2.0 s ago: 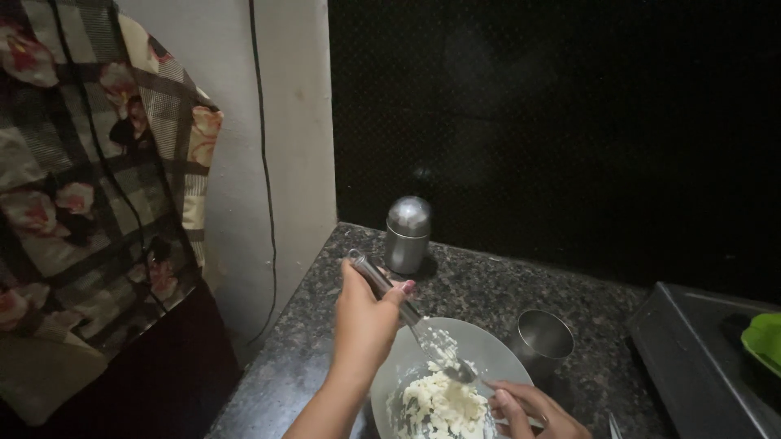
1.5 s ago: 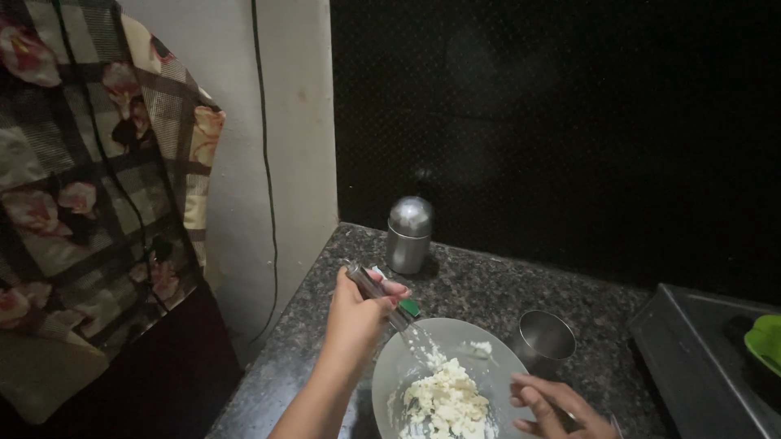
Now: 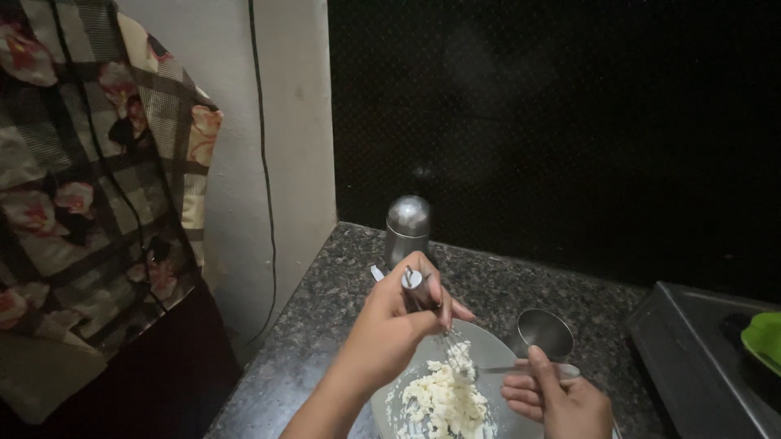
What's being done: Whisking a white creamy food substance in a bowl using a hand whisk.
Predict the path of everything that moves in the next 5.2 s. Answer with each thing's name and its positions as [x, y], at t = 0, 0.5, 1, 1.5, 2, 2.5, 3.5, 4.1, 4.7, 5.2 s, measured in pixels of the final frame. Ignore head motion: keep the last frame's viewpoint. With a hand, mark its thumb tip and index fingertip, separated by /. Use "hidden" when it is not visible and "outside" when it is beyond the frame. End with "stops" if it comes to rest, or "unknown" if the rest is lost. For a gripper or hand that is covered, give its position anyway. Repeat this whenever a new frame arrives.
steel hand whisk: [436, 324] [433, 334] [435, 332] [426, 322] [422, 319] [436, 332] [423, 325] [429, 326] [405, 317] [422, 320]
steel spoon: [512, 370] [516, 367] [518, 369] [510, 366] [515, 365] [484, 396] [505, 391] [499, 397] [510, 386] [498, 389]
left hand: [442, 317]/[434, 296] [440, 326]/[442, 311] [445, 325]/[445, 311] [430, 322]/[429, 298] [423, 317]/[419, 286] [437, 329]/[440, 301] [429, 319]/[418, 293] [427, 306]/[411, 283] [409, 291]/[368, 294] [429, 296]/[394, 284]
right hand: [538, 349]/[526, 373] [542, 349]/[523, 368] [544, 350]/[526, 368] [540, 365]/[525, 368] [547, 399]/[534, 375] [492, 418]/[478, 396] [520, 404]/[514, 395] [517, 401]/[510, 386] [531, 407]/[523, 392] [514, 400]/[503, 380]

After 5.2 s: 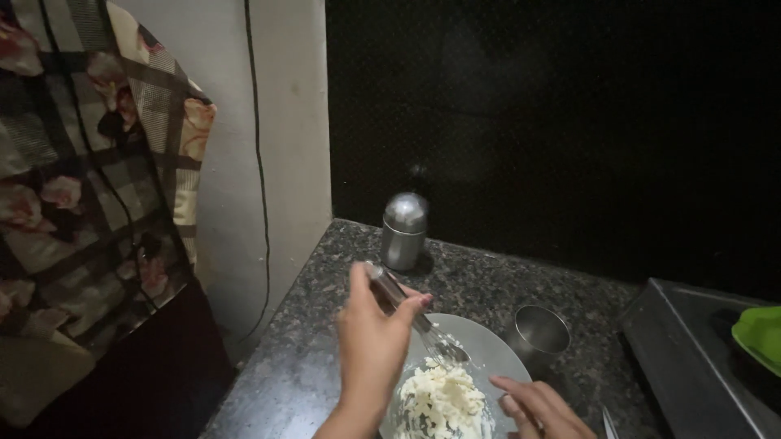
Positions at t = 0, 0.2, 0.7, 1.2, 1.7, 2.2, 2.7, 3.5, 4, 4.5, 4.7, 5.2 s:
steel hand whisk: [414, 316] [409, 310] [409, 317] [415, 325] [410, 323] [411, 323] [432, 290] [702, 260] outside outside [770, 347] [557, 355]
steel spoon: [491, 383] [509, 378] [508, 372] [499, 388] [508, 380] [510, 384] [555, 351] outside outside outside stops
left hand: [421, 291]/[386, 280] [413, 296]/[395, 280] [412, 296]/[384, 277] [415, 310]/[397, 281] [406, 311]/[393, 287] [408, 311]/[393, 283] [438, 284]/[420, 261] [713, 273]/[706, 240] outside outside outside [418, 331]/[404, 299]
right hand: [506, 394]/[495, 374] [527, 396]/[515, 377] [523, 395]/[516, 378] [525, 397]/[513, 387] [527, 395]/[520, 379] [539, 387]/[532, 382] [585, 369]/[575, 359] outside outside outside [742, 383]/[772, 320] [538, 348]/[530, 342]

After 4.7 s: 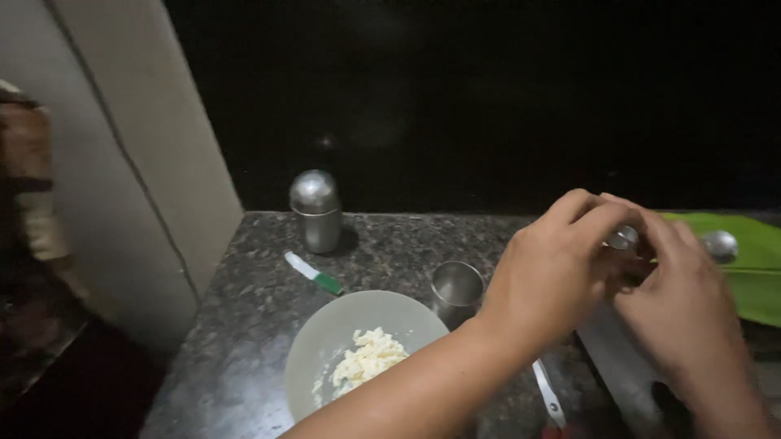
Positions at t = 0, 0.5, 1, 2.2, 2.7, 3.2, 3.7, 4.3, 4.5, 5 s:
steel hand whisk: [622, 245] [445, 300] [402, 349] [372, 341] [418, 346] [433, 325] [420, 322] [391, 309] [403, 344] [408, 346]
translucent mixing bowl of white cream: [370, 365] [370, 365] [370, 336] [373, 333] [375, 333] [377, 334] [378, 331] [373, 329] stops
left hand: [631, 261]/[637, 221] [312, 308]/[295, 278] [296, 309]/[306, 280] [305, 313]/[311, 276] [301, 320]/[311, 278] [302, 316]/[312, 277] stops
right hand: [612, 282]/[631, 218] [425, 297]/[421, 293] [398, 324]/[408, 339] [370, 329]/[370, 333] [415, 321]/[417, 333] [422, 309]/[427, 322] [409, 319]/[409, 324] [390, 307]/[391, 312] [404, 333]/[402, 336] [412, 328]/[411, 330]

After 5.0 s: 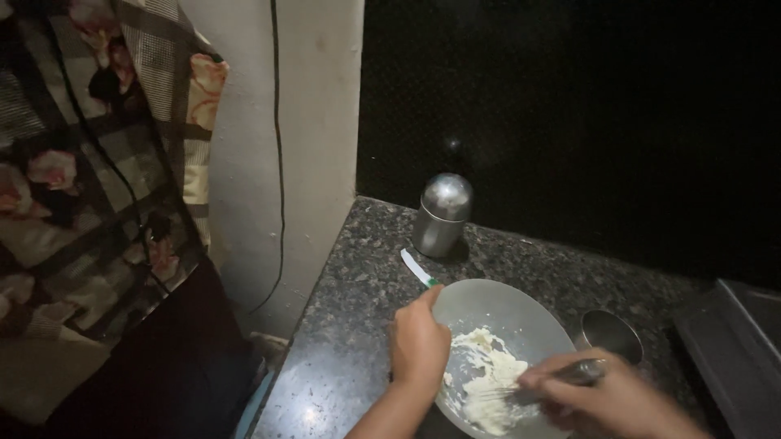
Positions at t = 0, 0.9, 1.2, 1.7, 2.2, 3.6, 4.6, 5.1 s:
steel hand whisk: [535, 390] [492, 365] [512, 335] [501, 325] [494, 335] [496, 379] [535, 390] [535, 349]
right hand: [545, 373]/[537, 373] [492, 355]/[484, 357] [513, 333]/[508, 333] [497, 325]/[496, 331] [500, 328]/[497, 338] [498, 375]/[485, 371] [529, 385]/[521, 382] [526, 356]/[518, 354]

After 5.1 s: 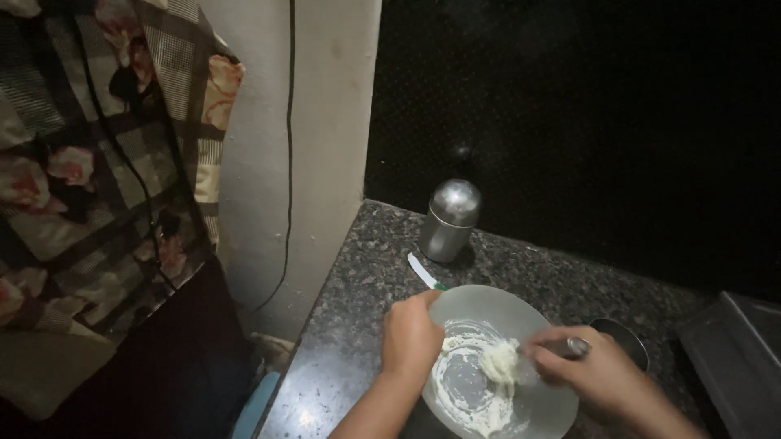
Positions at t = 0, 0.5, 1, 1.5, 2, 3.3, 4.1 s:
steel hand whisk: [532, 352] [504, 356] [482, 392] [484, 390] [527, 412] [533, 353] [531, 338]
translucent mixing bowl of white cream: [499, 363] [495, 365] [493, 367] [495, 370] [492, 370] [495, 370] [506, 385]
left hand: [426, 319]/[436, 288] [426, 318]/[441, 290] [425, 323]/[429, 289] [419, 322]/[427, 296] [416, 327]/[423, 299] [419, 328]/[426, 302] [554, 347]/[561, 338]
right hand: [523, 359]/[515, 358] [493, 366]/[489, 359] [496, 414]/[495, 399] [507, 415]/[492, 398] [550, 430]/[533, 414] [565, 381]/[573, 368] [555, 340]/[559, 345]

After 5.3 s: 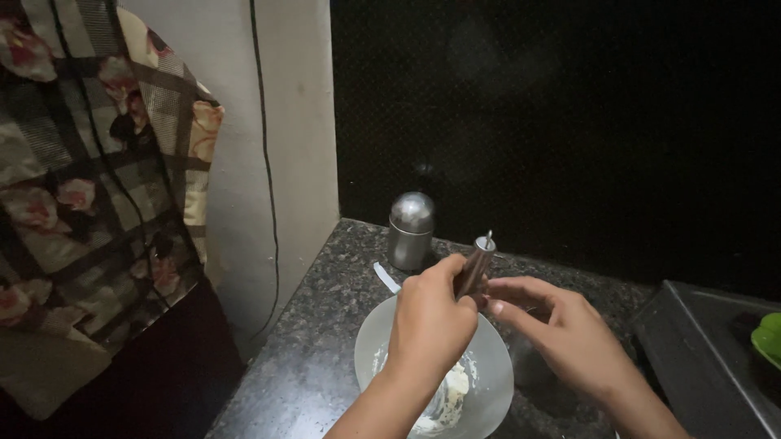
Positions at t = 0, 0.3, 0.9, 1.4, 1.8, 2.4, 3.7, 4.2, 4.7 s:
steel hand whisk: [465, 287] [459, 313] [500, 346] [480, 377] [480, 377] [480, 377] [408, 326] [399, 312] [394, 310]
steel spoon: hidden hidden hidden outside outside outside [444, 367] [442, 373] [468, 368]
left hand: [466, 296]/[473, 276] [455, 324]/[459, 304] [496, 316]/[493, 292] [632, 302]/[631, 266] outside [639, 342]/[645, 291] [416, 314]/[406, 306] [400, 291]/[391, 287] [393, 290]/[384, 285]
right hand: [489, 303]/[491, 292] [462, 309]/[473, 301] [504, 321]/[514, 289] [636, 306]/[645, 279] outside outside [440, 371]/[432, 362] [443, 379]/[436, 369] [472, 373]/[464, 365]

